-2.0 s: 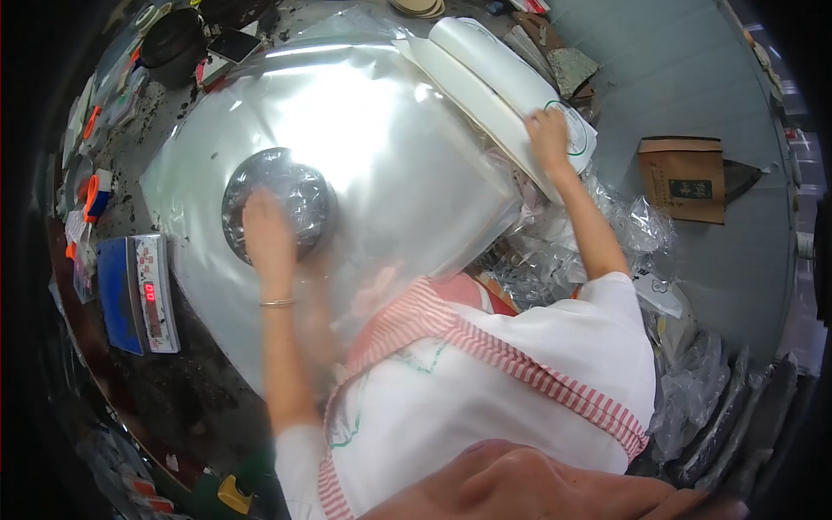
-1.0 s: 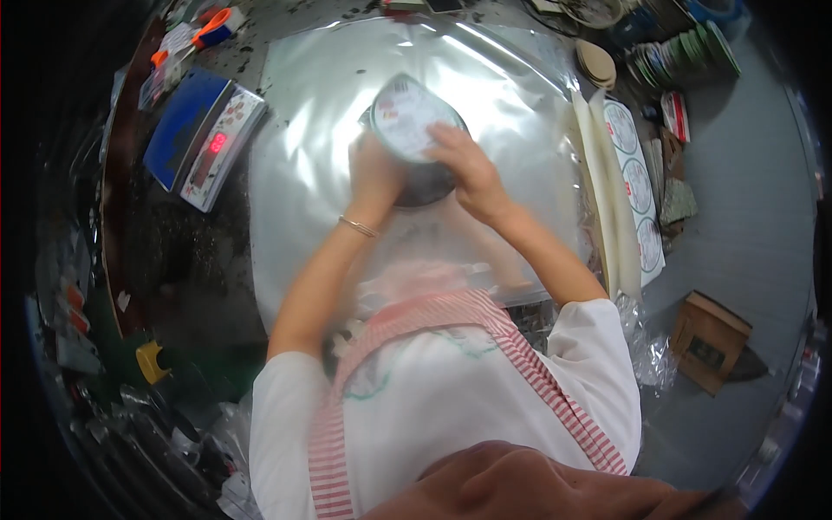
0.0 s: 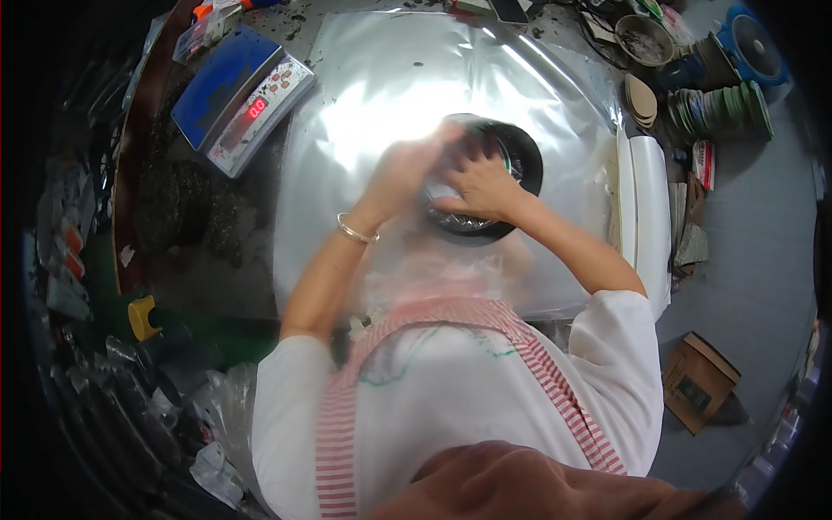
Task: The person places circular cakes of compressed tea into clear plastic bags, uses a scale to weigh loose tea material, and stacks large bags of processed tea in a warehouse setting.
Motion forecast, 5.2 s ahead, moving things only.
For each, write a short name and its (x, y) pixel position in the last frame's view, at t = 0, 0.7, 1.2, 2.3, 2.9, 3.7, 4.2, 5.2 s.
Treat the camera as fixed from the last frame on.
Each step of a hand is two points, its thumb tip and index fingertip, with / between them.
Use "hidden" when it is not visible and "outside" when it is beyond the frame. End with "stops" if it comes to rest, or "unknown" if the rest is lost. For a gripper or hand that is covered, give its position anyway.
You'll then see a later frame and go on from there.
plastic-wrapped round tea cake: (478, 185) (72, 135) hidden hidden hidden hidden hidden hidden
round green-rimmed label: (471, 179) (67, 132) hidden hidden hidden hidden hidden hidden
metal ring mold: (482, 177) (526, 175) (507, 160) (469, 140) stops
clear plastic wrapping sheet: hidden (427, 194) (434, 211) (458, 164) (447, 161) stops
brown cardboard disc: (641, 97) (641, 97) (641, 97) (645, 105) (635, 74) (467, 133) stops
dark round tea cake: (179, 204) (179, 204) (179, 204) hidden (182, 188) (211, 96) stops
dark clump of tea: hidden hidden hidden hidden hidden hidden (263, 206) (241, 203)
dark round tea cake: hidden hidden hidden hidden hidden (175, 216) (175, 216) (186, 202)
left hand: (441, 146)/(462, 142) (221, 131)/(212, 120) (466, 298)/(462, 290) (404, 211)/(406, 186) (189, 218)/(166, 201) (227, 147)/(190, 132) (261, 227)/(241, 214) (206, 209)/(191, 198)
right hand: (440, 203)/(428, 165) (489, 173)/(495, 163) (507, 205)/(513, 199) (617, 88)/(623, 79) (642, 79)/(644, 77) (467, 205)/(461, 196) (283, 220)/(255, 177) (243, 218)/(236, 188)

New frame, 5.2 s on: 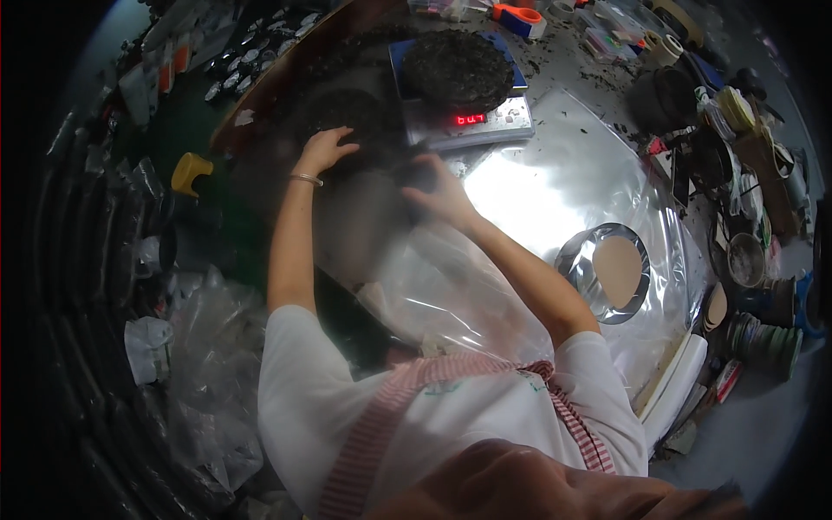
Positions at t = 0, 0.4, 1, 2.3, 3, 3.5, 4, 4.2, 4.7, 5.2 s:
dark round tea cake: (455, 70) (455, 70) (456, 66) (444, 73) (444, 73) (444, 73) (444, 73) (437, 72) (626, 257) (610, 264)
dark clump of tea: (413, 179) (420, 181) (535, 87) (458, 47) (616, 270) (587, 277) (601, 273) (601, 273) hidden hidden
left hand: (358, 149)/(348, 127) (357, 155)/(353, 130) (435, 96)/(453, 76) (439, 37)/(411, 9) (583, 279)/(611, 254) (562, 281)/(595, 257) (542, 154)/(550, 111) (445, 108)/(464, 76) (610, 234)/(607, 205) (611, 249)/(606, 200)
right hand: (407, 193)/(418, 163) (414, 198)/(423, 168) (490, 117)/(536, 71) (474, 77)/(488, 81) (640, 288)/(651, 266) (581, 303)/(608, 251) (601, 311)/(618, 294) (591, 317)/(604, 301) (665, 276)/(681, 255) (637, 285)/(656, 268)

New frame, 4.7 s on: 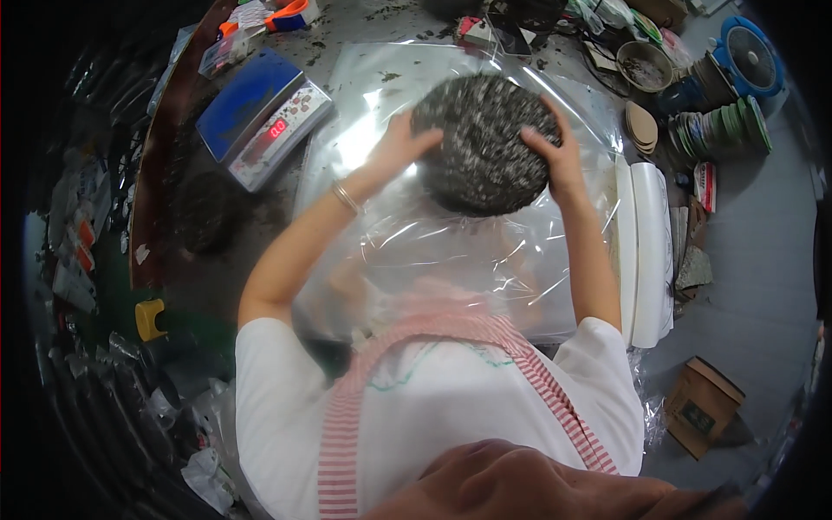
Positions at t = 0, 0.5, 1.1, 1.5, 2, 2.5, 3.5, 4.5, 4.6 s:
clear plastic wrapping sheet: (468, 214) (468, 214) (468, 214) (468, 214) (468, 214) (468, 214) (454, 200) (461, 176) (460, 172)
dark round tea cake: (484, 143) (476, 159) (477, 170) (475, 136) (478, 169) (478, 164) (456, 165) (461, 176) (460, 177)
left hand: (438, 135)/(428, 112) (451, 147)/(422, 109) (392, 141)/(412, 138) (427, 97)/(435, 74) (461, 148)/(474, 121) (450, 148)/(468, 122) (333, 208)/(307, 187) (450, 205)/(465, 183) (449, 200)/(464, 179)
right hand: (523, 132)/(538, 101) (513, 160)/(528, 132) (453, 203)/(442, 159) (472, 167)/(465, 142) (464, 150)/(467, 117) (445, 170)/(453, 142) (457, 167)/(442, 154) (464, 196)/(463, 179) (467, 202)/(465, 183)

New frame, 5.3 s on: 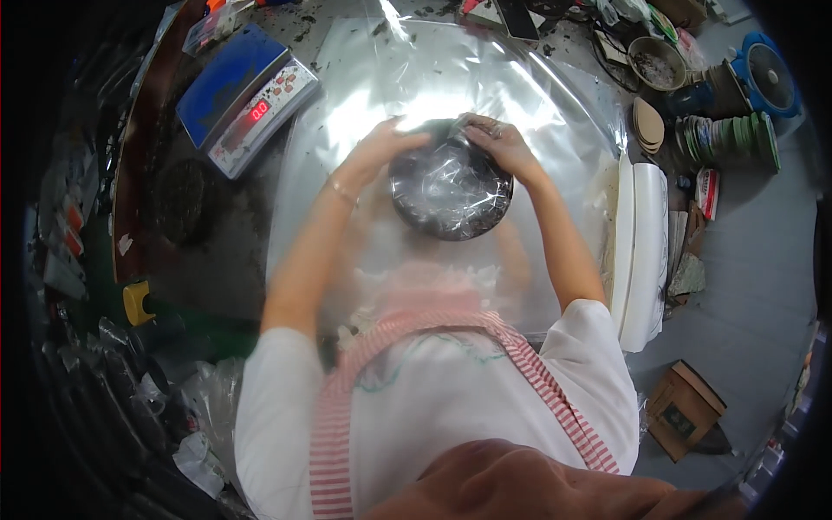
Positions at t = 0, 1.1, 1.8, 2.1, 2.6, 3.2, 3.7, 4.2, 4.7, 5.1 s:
metal ring mold: (451, 181) (439, 166) (454, 157) (454, 157) (461, 158) (471, 159) (468, 157) (557, 238) (530, 207) (504, 181)
clear plastic wrapping sheet: (451, 179) (437, 164) (453, 155) (453, 154) (457, 158) (471, 156) (468, 157) (460, 172) (201, 68) hidden
dark round tea cake: (451, 179) (439, 164) (456, 155) (458, 155) (461, 158) (472, 157) (468, 158) (460, 173) (202, 64) hidden
round green-rimmed label: hidden hidden (651, 189) (654, 195) (707, 215) (470, 152) (461, 151) (464, 170) (177, 50) hidden
left hand: (431, 143)/(419, 110) (417, 170)/(432, 136) (436, 162)/(446, 141) (437, 163)/(449, 141) (442, 168)/(451, 144) (471, 175)/(473, 144) (429, 106)/(450, 107) (362, 153)/(345, 133) (220, 119)/(210, 106) (456, 315)/(460, 305)
right hand: (472, 133)/(468, 123) (441, 162)/(442, 153) (634, 215)/(631, 223) (634, 194)/(637, 193) (713, 221)/(708, 222) (474, 171)/(468, 138) (429, 177)/(428, 138) (466, 137)/(467, 105) (488, 166)/(490, 154) (497, 230)/(504, 217)

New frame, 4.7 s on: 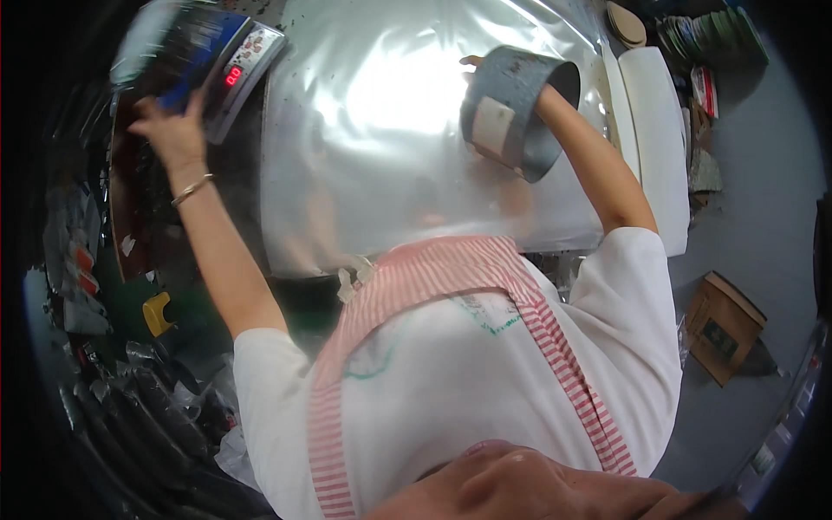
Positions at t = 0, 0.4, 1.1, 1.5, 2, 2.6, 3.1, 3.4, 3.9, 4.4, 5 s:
metal ring mold: (519, 112) (481, 82) (458, 176) (432, 70) stops
dark round tea cake: (172, 185) (172, 185) (172, 185) (172, 185) (175, 190) (184, 88) (193, 77) stops
clear plastic wrapping sheet: (416, 143) (423, 153) (446, 127) (429, 100) (402, 105) stops
brown cardboard disc: (625, 23) (625, 23) (625, 23) (625, 23) (625, 28) outside (434, 54) stops
left hand: (190, 84)/(181, 81) (464, 232)/(465, 218) (457, 134)/(472, 118) (466, 230)/(482, 207) (206, 195)/(173, 189) (168, 118)/(164, 134) (192, 263)/(182, 281) (217, 175)/(194, 178) (243, 171)/(238, 159) (262, 241)/(254, 234) (273, 230)/(267, 227)
right hand: (465, 77)/(464, 68) (484, 128)/(489, 116) (494, 228)/(499, 220) (522, 101)/(507, 93) (603, 26)/(610, 23) (515, 23)/(513, 12) (484, 79)/(474, 79) (382, 116)/(371, 113) (331, 175)/(324, 171) (347, 266)/(327, 266) (369, 272)/(342, 273)

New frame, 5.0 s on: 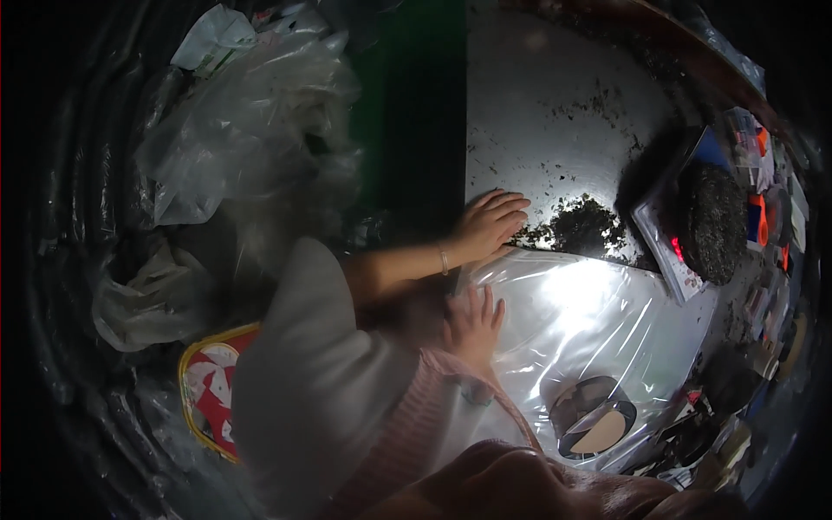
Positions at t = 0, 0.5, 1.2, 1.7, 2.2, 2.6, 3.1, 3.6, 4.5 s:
left hand: (517, 226)/(522, 217) (514, 234)/(526, 221) (289, 160)/(293, 161) (265, 100)/(271, 100) (276, 75)/(280, 81) (247, 23)/(250, 25) unknown
right hand: (447, 323)/(450, 297) (451, 317)/(457, 286) (462, 204)/(467, 191) outside unknown

